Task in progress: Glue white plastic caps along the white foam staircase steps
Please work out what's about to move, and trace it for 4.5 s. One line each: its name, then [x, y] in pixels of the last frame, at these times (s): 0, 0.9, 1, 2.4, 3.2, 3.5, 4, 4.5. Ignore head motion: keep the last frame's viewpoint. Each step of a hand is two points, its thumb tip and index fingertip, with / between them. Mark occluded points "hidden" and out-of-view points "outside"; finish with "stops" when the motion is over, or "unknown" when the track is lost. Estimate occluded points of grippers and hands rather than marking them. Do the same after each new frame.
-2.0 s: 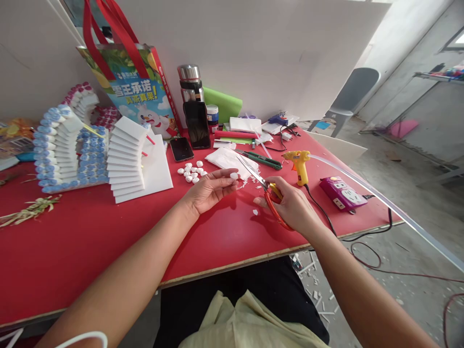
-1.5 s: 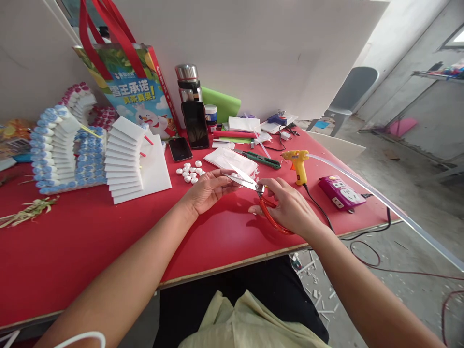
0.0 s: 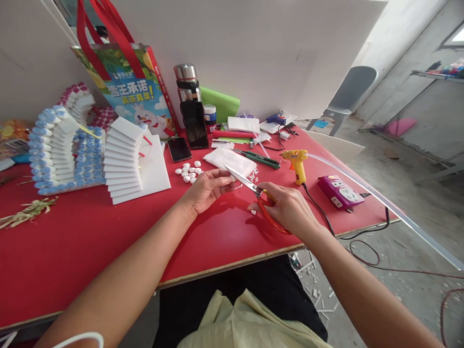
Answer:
red and yellow scissors: [260, 193] [268, 171] [267, 173] [270, 178] stops
left hand: [234, 179]/[233, 175] [228, 172]/[231, 173] [228, 172]/[231, 169] [228, 176]/[231, 167] [205, 179]/[203, 179] [202, 180]/[203, 177] [216, 171]/[219, 163] [238, 195]/[250, 193]
right hand: [254, 202]/[257, 191] [267, 176]/[272, 176] [264, 179]/[270, 178] [225, 165]/[229, 178] [245, 157]/[241, 165] [243, 159]/[240, 166] [260, 154]/[252, 149] [257, 155]/[250, 153]

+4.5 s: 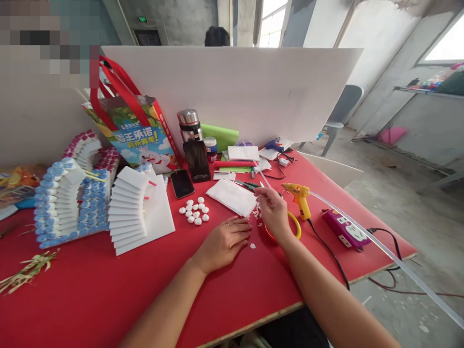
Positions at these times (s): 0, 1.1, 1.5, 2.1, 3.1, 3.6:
white folded sheet: [232, 196] [225, 190] [235, 184] [228, 172] stops
left hand: [247, 240]/[259, 237] [221, 212]/[227, 207] [226, 216]/[232, 211] [227, 217]/[233, 210] [271, 220]/[255, 193] [278, 221]/[279, 204]
right hand: [263, 196]/[255, 192] [250, 200]/[242, 197] [251, 192]/[247, 189] [243, 185]/[243, 187] [282, 223]/[281, 202] [282, 220]/[282, 200]

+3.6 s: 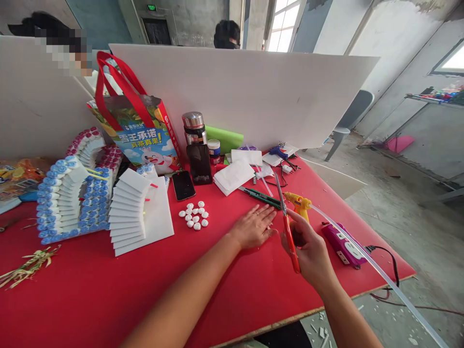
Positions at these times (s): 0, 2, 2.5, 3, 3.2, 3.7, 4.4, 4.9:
red and yellow scissors: [286, 220] [252, 190] [244, 182] stops
white foam staircase: [138, 212] [138, 212] [138, 212] [138, 212] [138, 212] [139, 208] [206, 230] [209, 224]
left hand: [277, 232]/[279, 214] [229, 279]/[243, 273] unknown
right hand: [281, 233]/[283, 211] [251, 201]/[255, 189] [244, 189]/[247, 180] [216, 198]/[210, 187] [183, 221]/[185, 195] [180, 222]/[176, 217] [237, 216]/[229, 210] [241, 214]/[234, 210]

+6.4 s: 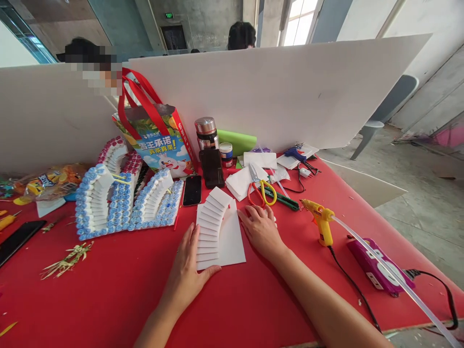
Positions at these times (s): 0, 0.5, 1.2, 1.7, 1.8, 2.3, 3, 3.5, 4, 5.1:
left hand: [216, 260]/[199, 226] [216, 259]/[204, 225] [196, 209]/[203, 191] [184, 210]/[189, 184] [184, 209]/[187, 184] [231, 271]/[219, 229] [220, 255]/[215, 225] [242, 254]/[244, 256] [274, 237]/[273, 216] [266, 233]/[270, 225]
right hand: [246, 221]/[239, 212] [252, 222]/[246, 216] [252, 223]/[246, 216] [252, 223]/[245, 216] [251, 223]/[246, 216] [250, 223]/[246, 217] [253, 221]/[248, 212] [284, 212]/[272, 198] [283, 207]/[276, 202] [278, 219]/[275, 221]

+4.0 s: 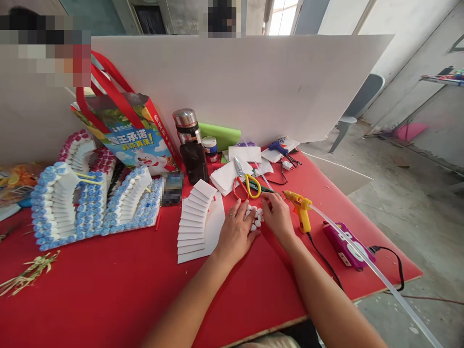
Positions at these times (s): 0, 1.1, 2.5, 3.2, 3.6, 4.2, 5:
left hand: [258, 230]/[257, 209] [249, 227]/[254, 218] [253, 230]/[259, 227] [252, 229]/[259, 226] [243, 223]/[246, 209] [239, 219]/[245, 211] [240, 219]/[247, 213]
right hand: [266, 200]/[259, 196] [261, 212]/[258, 214] [253, 207]/[255, 209] [262, 202]/[259, 203] [267, 207]/[263, 203] [262, 236]/[259, 234] [260, 231]/[256, 225]

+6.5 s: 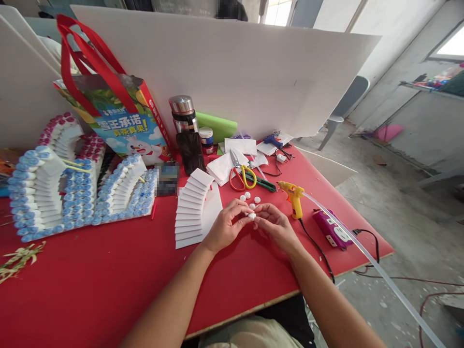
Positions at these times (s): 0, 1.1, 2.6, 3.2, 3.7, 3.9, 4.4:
yellow hot glue gun: [294, 195] [302, 195] [222, 223] [221, 232] [219, 235] stops
small white cap: [252, 216] [158, 219] [168, 223] [179, 226] stops
left hand: [251, 217]/[256, 215] [168, 221]/[161, 218] [166, 225]/[165, 218] [179, 231]/[176, 220] [181, 229]/[178, 220] stops
right hand: [256, 217]/[256, 212] [293, 200]/[295, 205] [215, 223]/[216, 238] [214, 232]/[214, 246] [211, 236]/[218, 254] stops

